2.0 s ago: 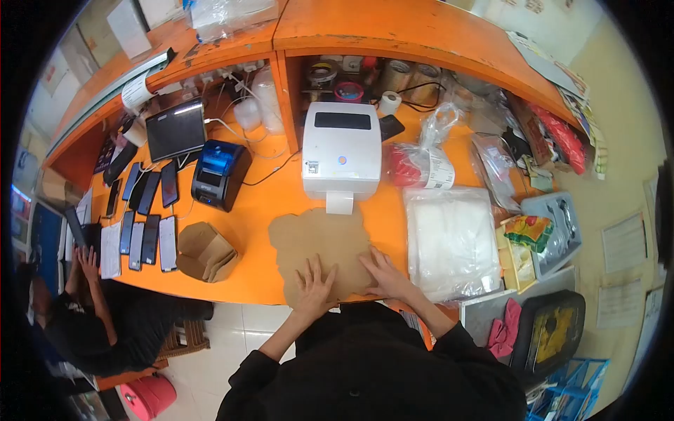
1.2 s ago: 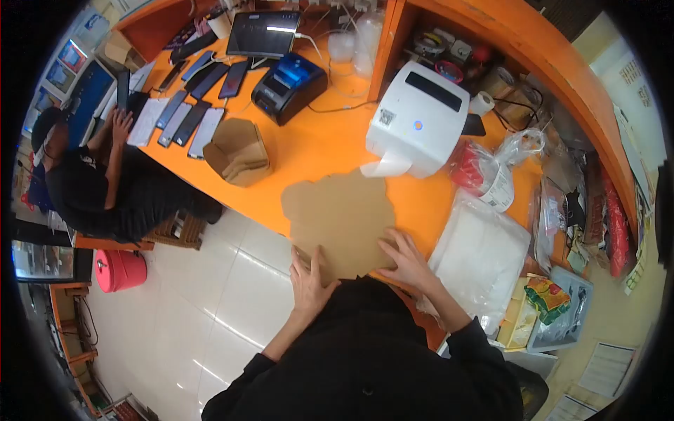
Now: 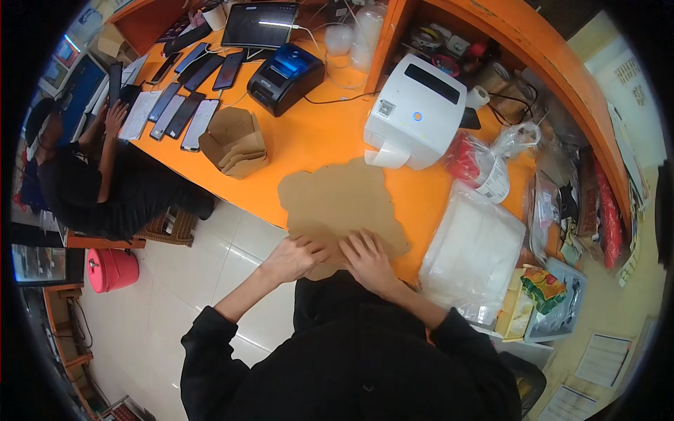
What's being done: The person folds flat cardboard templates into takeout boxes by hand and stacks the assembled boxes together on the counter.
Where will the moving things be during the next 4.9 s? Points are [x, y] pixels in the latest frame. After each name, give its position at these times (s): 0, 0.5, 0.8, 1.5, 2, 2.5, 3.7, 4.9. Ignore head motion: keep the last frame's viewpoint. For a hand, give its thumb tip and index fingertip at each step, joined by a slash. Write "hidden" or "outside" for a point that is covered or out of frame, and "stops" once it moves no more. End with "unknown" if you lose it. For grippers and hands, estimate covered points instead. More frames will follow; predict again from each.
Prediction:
stack of flat cardboard templates: [341, 216] [343, 225] [358, 219] stops
thin bunch of cardboard templates: hidden hidden [343, 216] [342, 202] [342, 201] [364, 178] [332, 234] [343, 198]
left hand: [311, 262]/[326, 252] [304, 246]/[324, 235] [319, 233]/[320, 226] [331, 210]/[326, 210] [332, 208]/[325, 207] [323, 177]/[319, 178] [306, 260]/[317, 245] [312, 212]/[305, 201]
right hand: [345, 266]/[346, 243] [354, 268]/[349, 245] [353, 252]/[356, 237] [340, 190]/[347, 174] [339, 195]/[346, 181] [366, 249]/[400, 244] [349, 271]/[342, 253] [378, 231]/[404, 198]

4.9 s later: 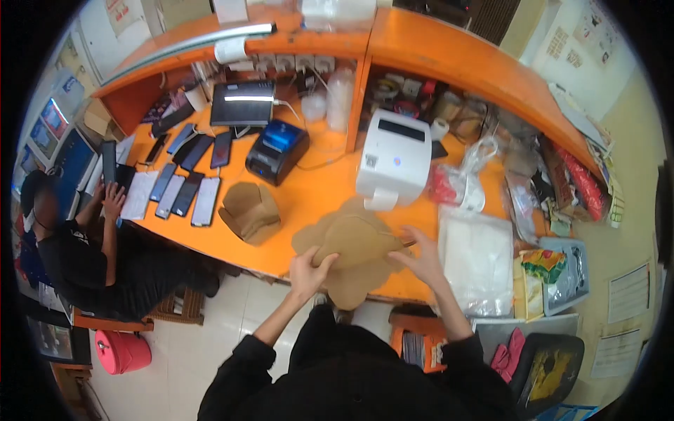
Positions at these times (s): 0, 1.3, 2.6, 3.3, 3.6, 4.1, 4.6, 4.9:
thin bunch of cardboard templates: [356, 240] [354, 250] [394, 225] [349, 249] [351, 239] [356, 242] [359, 254] [352, 257]
left hand: [334, 257]/[325, 250] [336, 292]/[340, 282] [325, 246]/[320, 231] [332, 294]/[336, 280] [346, 267]/[335, 256] [346, 266]/[331, 252] [370, 292]/[377, 272] [359, 309]/[364, 295]
right hand: [391, 259]/[403, 228] [373, 295]/[370, 284] [416, 264]/[420, 243] [371, 294]/[365, 281] [364, 273]/[367, 270] [362, 270]/[374, 245] [398, 250]/[384, 239] [371, 280]/[364, 252]

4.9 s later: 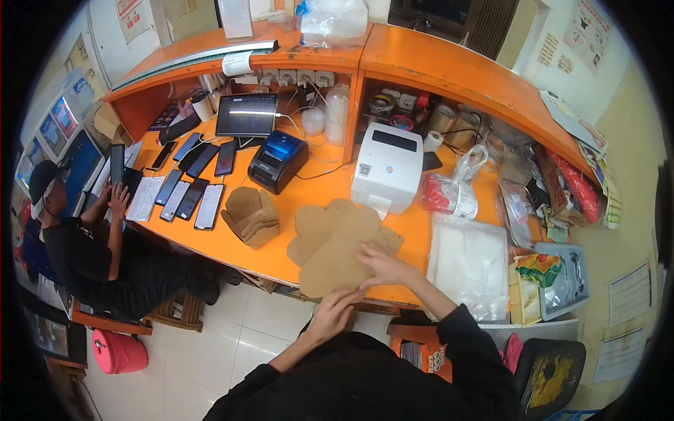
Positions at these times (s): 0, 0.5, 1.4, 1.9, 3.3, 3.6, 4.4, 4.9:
brown cardboard takeout box template: hidden [340, 257] [357, 315] [368, 315] [357, 311] [356, 271] [367, 313] [370, 276]
left hand: [351, 308]/[355, 293] [281, 295]/[286, 291] [362, 305]/[373, 279] [356, 285]/[358, 279] [366, 294]/[372, 276] [318, 262]/[327, 256] [368, 301]/[371, 292] [340, 268]/[344, 253]
right hand: [364, 281]/[358, 255] [360, 288]/[358, 270] [379, 298]/[377, 290] [391, 285]/[393, 275] [376, 289]/[378, 286] [390, 291]/[394, 283] [379, 300]/[379, 296] [402, 271]/[425, 237]

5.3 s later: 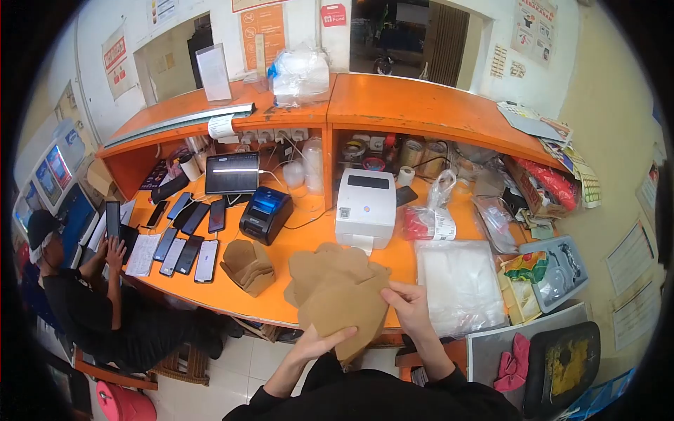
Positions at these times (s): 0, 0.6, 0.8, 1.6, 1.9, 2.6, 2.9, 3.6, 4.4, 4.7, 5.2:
brown cardboard takeout box template: [343, 308] [349, 333] [348, 335] [337, 308] [347, 311] [321, 315] [321, 316] [332, 328] [333, 324] [336, 333] [337, 354]
left hand: [353, 328]/[353, 306] [350, 331]/[352, 316] [348, 333]/[351, 318] [323, 301]/[325, 290] [326, 338]/[337, 305] [335, 336]/[335, 318] [335, 342]/[344, 333] [277, 332]/[331, 312] [336, 333]/[344, 326] [342, 350]/[345, 349] [327, 355]/[334, 347]
right hand: [384, 292]/[375, 284] [379, 319]/[362, 317] [381, 323]/[364, 318] [349, 347]/[335, 331] [371, 336]/[376, 327] [365, 333]/[376, 331] [362, 346]/[365, 296] [362, 340]/[361, 336] [361, 341]/[370, 332] [352, 350]/[348, 314] [357, 343]/[343, 334]

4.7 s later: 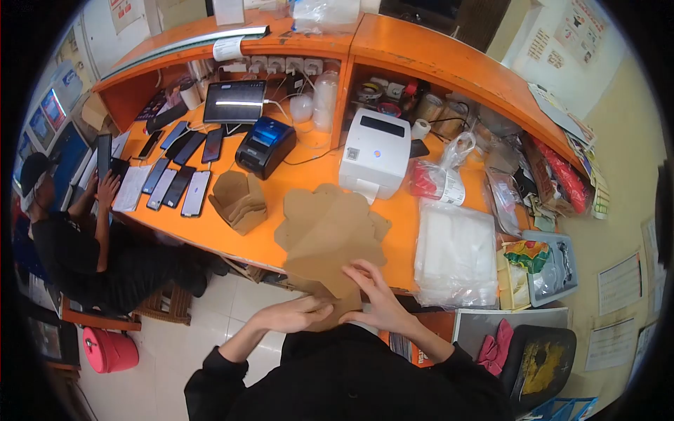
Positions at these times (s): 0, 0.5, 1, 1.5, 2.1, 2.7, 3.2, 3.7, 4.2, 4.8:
brown cardboard takeout box template: [329, 289] [327, 313] [323, 320] [315, 307] [318, 244] [248, 183] [252, 183] [269, 195] [264, 203] [244, 219]
stack of folded cardboard boxes: [238, 202] [238, 202] [238, 202] [238, 202] [238, 202] [245, 204] [253, 203] [260, 202] [258, 205] [243, 222]
left hand: [334, 310]/[335, 307] [315, 312]/[323, 302] [317, 323]/[325, 311] [325, 321]/[334, 302] [301, 257]/[289, 226] [260, 227]/[228, 200] [267, 220]/[234, 203] [269, 224]/[236, 206] [277, 223]/[231, 207] [256, 246]/[233, 221]
right hand: [344, 311]/[346, 270] [350, 303]/[336, 292] [350, 325]/[332, 319] [345, 309]/[333, 280] [325, 256]/[307, 241] [238, 203]/[223, 169] [244, 213]/[228, 198] [255, 221]/[247, 217] [262, 218]/[262, 215] [256, 167]/[249, 168]

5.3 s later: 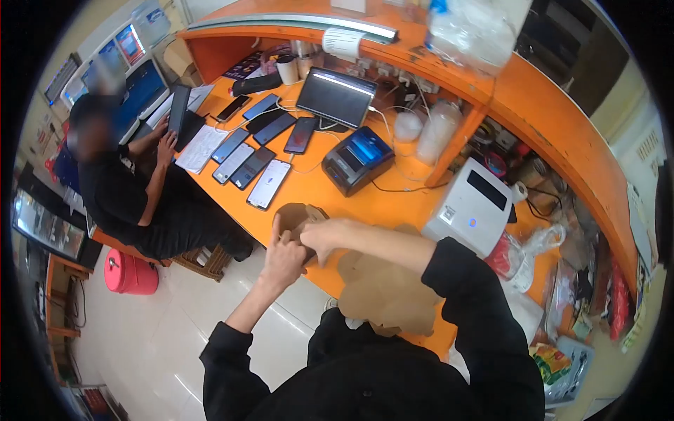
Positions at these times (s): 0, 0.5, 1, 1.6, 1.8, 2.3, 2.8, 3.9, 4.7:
brown cardboard takeout box template: hidden hidden [391, 275] [390, 279] [390, 280] [407, 301] [435, 343] [440, 348] [432, 345]
left hand: [302, 267]/[298, 256] [299, 273]/[300, 260] [300, 248]/[302, 239] [323, 294]/[311, 275] [326, 317]/[319, 304] [386, 327]/[379, 305] [449, 330]/[451, 322] [457, 337]/[454, 328] [451, 331]/[453, 312]
right hand: [325, 264]/[315, 249] [326, 262]/[327, 258] [379, 300]/[384, 271] [383, 321]/[385, 303] [388, 320]/[387, 309] [438, 308]/[434, 299] [467, 325]/[469, 325] [471, 336]/[479, 328] [461, 326]/[461, 322]

